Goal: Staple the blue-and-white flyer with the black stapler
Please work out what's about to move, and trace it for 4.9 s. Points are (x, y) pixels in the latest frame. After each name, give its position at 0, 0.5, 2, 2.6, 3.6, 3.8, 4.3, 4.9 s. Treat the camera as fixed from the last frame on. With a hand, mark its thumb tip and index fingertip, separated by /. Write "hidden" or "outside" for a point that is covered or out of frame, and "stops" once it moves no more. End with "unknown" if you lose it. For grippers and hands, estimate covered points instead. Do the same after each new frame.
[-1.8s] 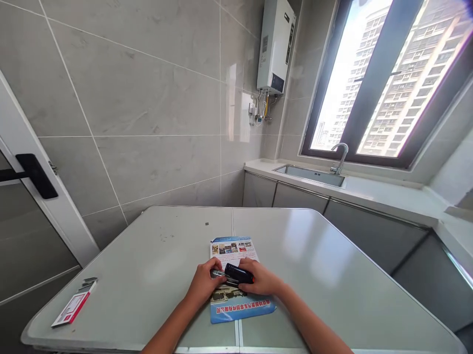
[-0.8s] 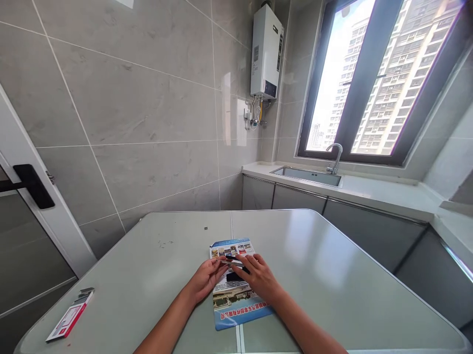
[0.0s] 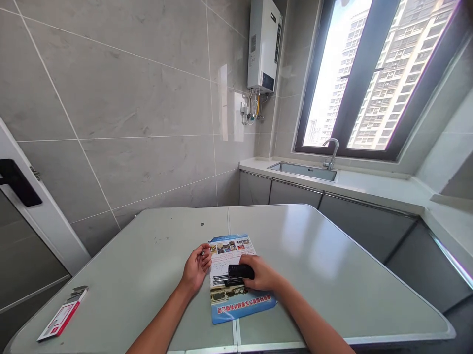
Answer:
left hand: (206, 247)/(209, 247) (208, 248)/(215, 241) (205, 231)/(208, 224) (193, 250)/(202, 249) (216, 255)/(217, 256) (217, 257)/(219, 259) (218, 258)/(221, 253) (225, 272)/(229, 266)
right hand: (246, 282)/(240, 274) (240, 265)/(244, 263) (270, 237)/(267, 238) (272, 234)/(269, 232) (239, 294)/(229, 264) (245, 281)/(234, 263) (243, 272)/(235, 256) (243, 275)/(233, 261)

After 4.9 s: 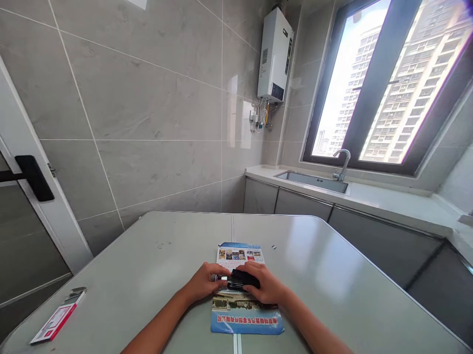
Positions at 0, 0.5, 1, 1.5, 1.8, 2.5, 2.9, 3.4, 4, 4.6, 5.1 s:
left hand: (228, 285)/(232, 278) (227, 285)/(230, 282) (229, 282)/(228, 282) (231, 286)/(230, 283) (231, 282)/(230, 278) (232, 284)/(231, 283) (232, 287)/(232, 285) (230, 288)/(231, 287) (230, 291)/(232, 290) (230, 288)/(232, 289) (229, 285)/(231, 285)

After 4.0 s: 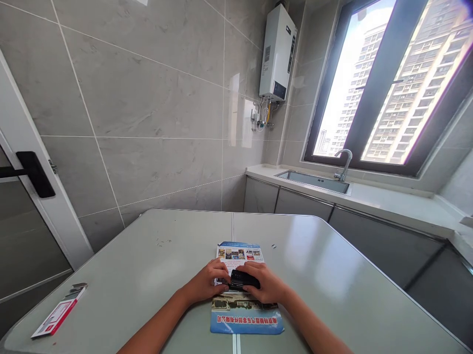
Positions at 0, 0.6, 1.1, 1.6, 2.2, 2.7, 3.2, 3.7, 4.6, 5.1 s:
black stapler with orange button: (244, 280) (245, 281) (245, 279) (246, 275) (242, 281) (245, 274) (245, 275) (243, 278) (242, 279) (293, 268)
left hand: (229, 289)/(231, 287) (229, 286)/(231, 287) (228, 283)/(230, 283) (228, 279)/(229, 279) (228, 281)/(228, 281) (229, 276)/(232, 275) (229, 275)/(229, 270) (230, 278)/(228, 273) (235, 285)/(230, 275) (237, 295)/(240, 278)
right hand: (247, 289)/(237, 273) (247, 290)/(237, 273) (247, 286)/(238, 270) (246, 282)/(239, 266) (245, 288)/(234, 274) (246, 281)/(238, 265) (246, 282)/(237, 266) (246, 285)/(235, 271) (241, 285)/(232, 271) (296, 265)/(289, 254)

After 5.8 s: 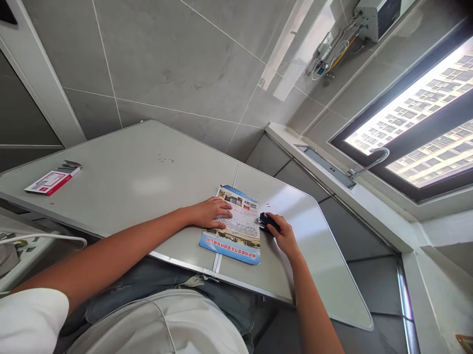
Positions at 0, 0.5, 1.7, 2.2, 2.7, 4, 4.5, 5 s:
black stapler with orange button: (268, 223) (266, 222) (256, 217) (254, 216) (252, 216) (247, 239) (263, 247) (263, 247)
blue-and-white flyer: (234, 223) (232, 225) (232, 226) (231, 226) (231, 226) (247, 237) (264, 243) (264, 243)
left hand: (225, 228)/(232, 220) (224, 229)/(231, 221) (225, 231)/(229, 223) (225, 231)/(230, 223) (225, 231)/(230, 223) (217, 195)/(217, 195) (217, 197)/(215, 200) (216, 200)/(216, 202)
right hand: (268, 223)/(265, 214) (262, 224)/(262, 217) (253, 217)/(247, 208) (251, 217)/(247, 208) (251, 220)/(243, 213) (249, 243)/(248, 228) (291, 227)/(285, 228) (290, 226)/(287, 227)

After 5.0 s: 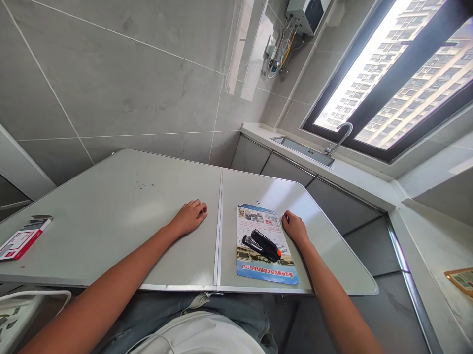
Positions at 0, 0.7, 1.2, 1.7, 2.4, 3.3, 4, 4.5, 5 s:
black stapler with orange button: (262, 246) (262, 246) (263, 240) (221, 251) (161, 247) stops
blue-and-white flyer: (263, 243) (263, 243) (257, 236) (220, 236) (170, 235) stops
small strip of staples: (258, 202) (258, 202) (258, 202) (258, 202) (258, 202) (219, 190) (191, 188) stops
left hand: (205, 213)/(206, 215) (222, 214)/(220, 210) (246, 206)/(244, 208) (206, 201)/(208, 205) (169, 200)/(168, 196) (169, 201)/(170, 198) (168, 201)/(170, 198) (166, 201)/(167, 200) (165, 201)/(167, 201)
right hand: (284, 218)/(281, 219) (264, 261)/(279, 242) (265, 245)/(262, 232) (225, 257)/(220, 241) (170, 255)/(174, 231) (219, 189)/(217, 189) (242, 197)/(242, 202) (282, 212)/(283, 217) (281, 212)/(282, 218)

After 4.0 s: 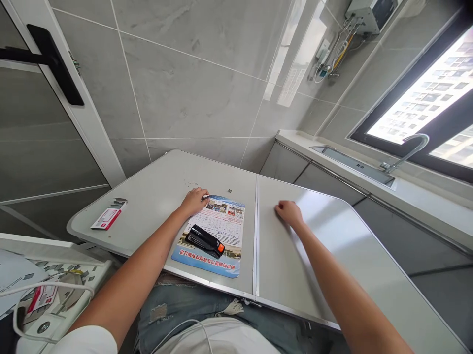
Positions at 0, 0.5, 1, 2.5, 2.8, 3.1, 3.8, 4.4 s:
black stapler with orange button: (205, 241) (205, 241) (205, 241) (205, 241) (251, 250) (258, 251) (264, 246) (264, 246)
blue-and-white flyer: (213, 234) (213, 234) (213, 234) (236, 236) (257, 241) stops
left hand: (208, 200)/(209, 197) (206, 199)/(207, 199) (206, 199)/(207, 199) (225, 200)/(226, 202) (244, 206)/(245, 204) (242, 212)/(245, 214) (234, 232)/(240, 230) (241, 247)/(248, 236)
right hand: (278, 206)/(278, 211) (325, 230)/(324, 235) (324, 230)/(324, 237) (260, 272)/(253, 273) (282, 273)/(275, 274) (289, 271)/(283, 273) (270, 251)/(267, 240) (273, 251)/(275, 251)

